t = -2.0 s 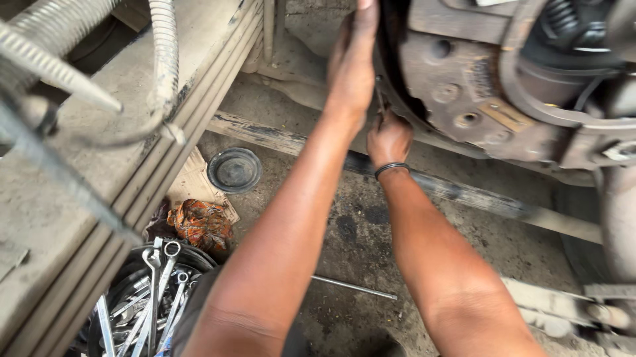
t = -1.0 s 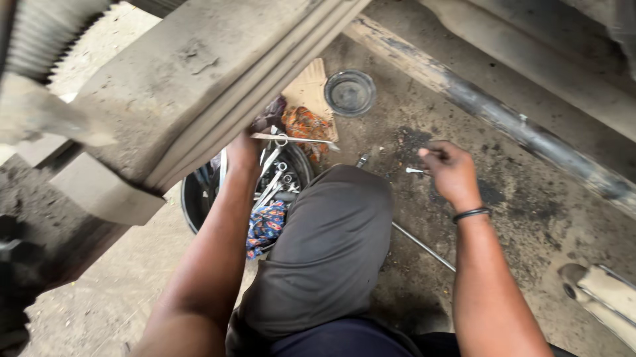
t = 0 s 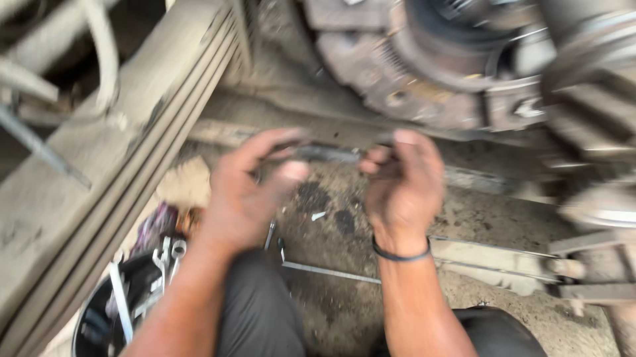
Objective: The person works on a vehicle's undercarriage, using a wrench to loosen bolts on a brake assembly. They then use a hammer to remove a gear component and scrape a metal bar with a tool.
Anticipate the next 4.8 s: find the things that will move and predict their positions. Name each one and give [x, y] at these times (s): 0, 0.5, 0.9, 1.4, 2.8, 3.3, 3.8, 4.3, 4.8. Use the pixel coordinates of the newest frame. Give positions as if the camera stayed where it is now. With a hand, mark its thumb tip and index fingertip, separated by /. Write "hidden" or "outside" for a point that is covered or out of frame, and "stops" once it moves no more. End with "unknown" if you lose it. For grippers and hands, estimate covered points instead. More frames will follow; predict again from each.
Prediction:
steel splined gear shaft: [591, 114] [591, 114] [591, 114] [591, 114] [634, 68] [624, 70] [616, 72] [608, 73] [608, 73]
hammer with yellow handle: hidden hidden hidden hidden hidden [267, 180] [273, 198] [278, 217] [392, 233]
right hand: [406, 142]/[397, 140] outside outside unknown

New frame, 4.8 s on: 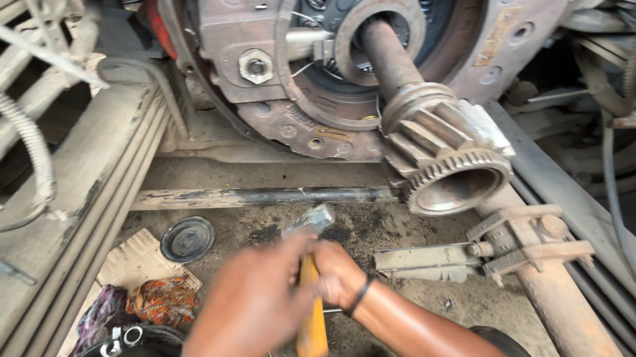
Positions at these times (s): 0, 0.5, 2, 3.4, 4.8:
steel splined gear shaft: [425, 119] [404, 110] [410, 113] [414, 114] [413, 133]
hammer with yellow handle: [310, 273] [465, 292] [473, 292] [555, 301] [390, 250]
left hand: [328, 273]/[299, 241] [356, 71]/[412, 86] [372, 80]/[411, 89] [373, 81]/[409, 89] [326, 203]/[327, 143]
right hand: [297, 248]/[298, 248] [418, 289]/[412, 258] [427, 283]/[440, 272] [500, 275]/[487, 270] [435, 154]/[413, 132]

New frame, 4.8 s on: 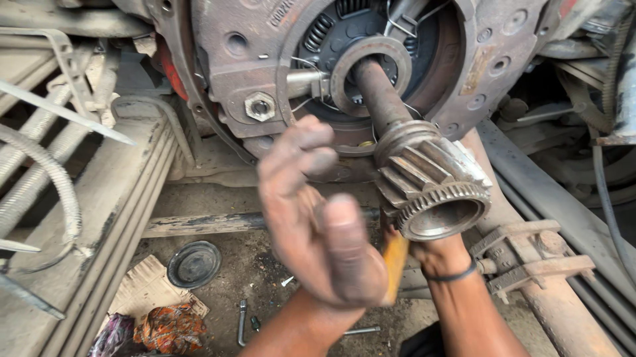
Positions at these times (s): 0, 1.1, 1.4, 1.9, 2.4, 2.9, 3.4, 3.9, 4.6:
steel splined gear shaft: [412, 149] [418, 146] [412, 139] [400, 138] [401, 137] [399, 165] [399, 166] [396, 162] [410, 245]
hammer with yellow handle: [395, 260] [356, 301] [374, 262] [364, 227] [385, 251] [472, 210] [490, 78] [457, 95] [519, 162]
left hand: [339, 209]/[337, 158] [502, 296]/[481, 274] [535, 327]/[485, 298] [470, 284]/[452, 266] [379, 70]/[400, 90] [372, 102]/[391, 122] [358, 103]/[393, 131] [352, 102]/[400, 132] [397, 203]/[411, 222]
right hand: [434, 168]/[413, 147] [381, 202]/[372, 192] [374, 207]/[367, 200] [365, 206]/[360, 203] [422, 173]/[413, 167] [468, 185]/[459, 164] [460, 90]/[471, 59] [461, 113]/[477, 74] [496, 153]/[496, 137]

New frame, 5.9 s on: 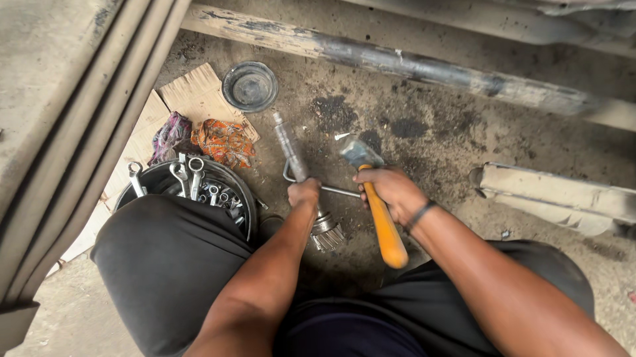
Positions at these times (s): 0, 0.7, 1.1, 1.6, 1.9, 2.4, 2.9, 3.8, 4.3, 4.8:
steel splined gear shaft: [306, 188] [292, 191] [291, 192] [296, 190] [293, 176] hidden hidden hidden hidden hidden
hammer with yellow handle: [376, 198] [359, 170] [363, 170] [367, 169] [368, 171] [366, 168] [368, 169] [375, 164] [368, 165] [263, 112]
left hand: [317, 182]/[307, 186] [299, 185]/[290, 193] [296, 185]/[288, 194] [302, 181]/[294, 191] [290, 162]/[292, 170] [158, 79]/[170, 81] [287, 129]/[278, 127] [361, 184]/[359, 177] [366, 179]/[363, 158] [290, 122]/[267, 106]
right hand: [358, 178]/[359, 180] [364, 172]/[365, 176] [372, 171]/[374, 171] [376, 170]/[376, 170] [375, 169]/[378, 167] [371, 167]/[378, 168] [379, 167]/[380, 167] [382, 162]/[389, 162] [366, 160]/[368, 161] [348, 121]/[347, 122]

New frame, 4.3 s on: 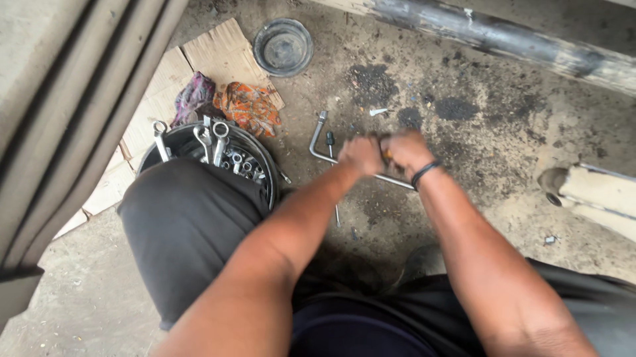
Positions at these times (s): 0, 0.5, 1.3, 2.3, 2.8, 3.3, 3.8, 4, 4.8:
hammer with yellow handle: [386, 152] [268, 90] [231, 202] [236, 198] stops
blue patterned cloth: hidden hidden [182, 272] [182, 272] [171, 253] [129, 179] [69, 257] [118, 200] [152, 202]
left hand: [382, 166]/[381, 144] [306, 98]/[283, 80] [254, 188]/[251, 184] [239, 223]/[211, 207] [218, 174]/[204, 166] [289, 74]/[294, 43] [242, 182]/[233, 192] [238, 208]/[226, 208] [208, 197]/[214, 202]
right hand: [384, 146]/[386, 147] [368, 100]/[367, 102] [368, 142]/[369, 142] [388, 187]/[391, 167] [384, 181]/[380, 161] [342, 106]/[332, 89] [329, 126]/[318, 107] [272, 139]/[254, 118] [207, 174]/[204, 146]

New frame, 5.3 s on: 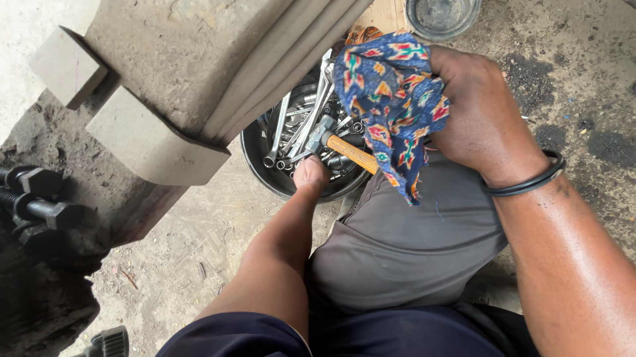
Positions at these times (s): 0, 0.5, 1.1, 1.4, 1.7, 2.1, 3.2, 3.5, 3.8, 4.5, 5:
blue patterned cloth: [390, 104] [402, 104] stops
left hand: [319, 166]/[318, 169] [317, 164]/[313, 167] [312, 175]/[309, 176] [312, 171]/[311, 172] [311, 165]/[311, 171] [314, 163]/[311, 174] [315, 170]/[314, 174] [317, 172]/[314, 172] [314, 163]/[311, 169] [313, 166]/[312, 170] [311, 171]/[305, 174]
right hand: [391, 106]/[400, 68] [395, 106]/[405, 68] [398, 114]/[410, 77] [396, 111]/[406, 78] [399, 112]/[411, 80] [400, 115]/[421, 91] [401, 115]/[418, 87] [401, 114]/[420, 87] stops

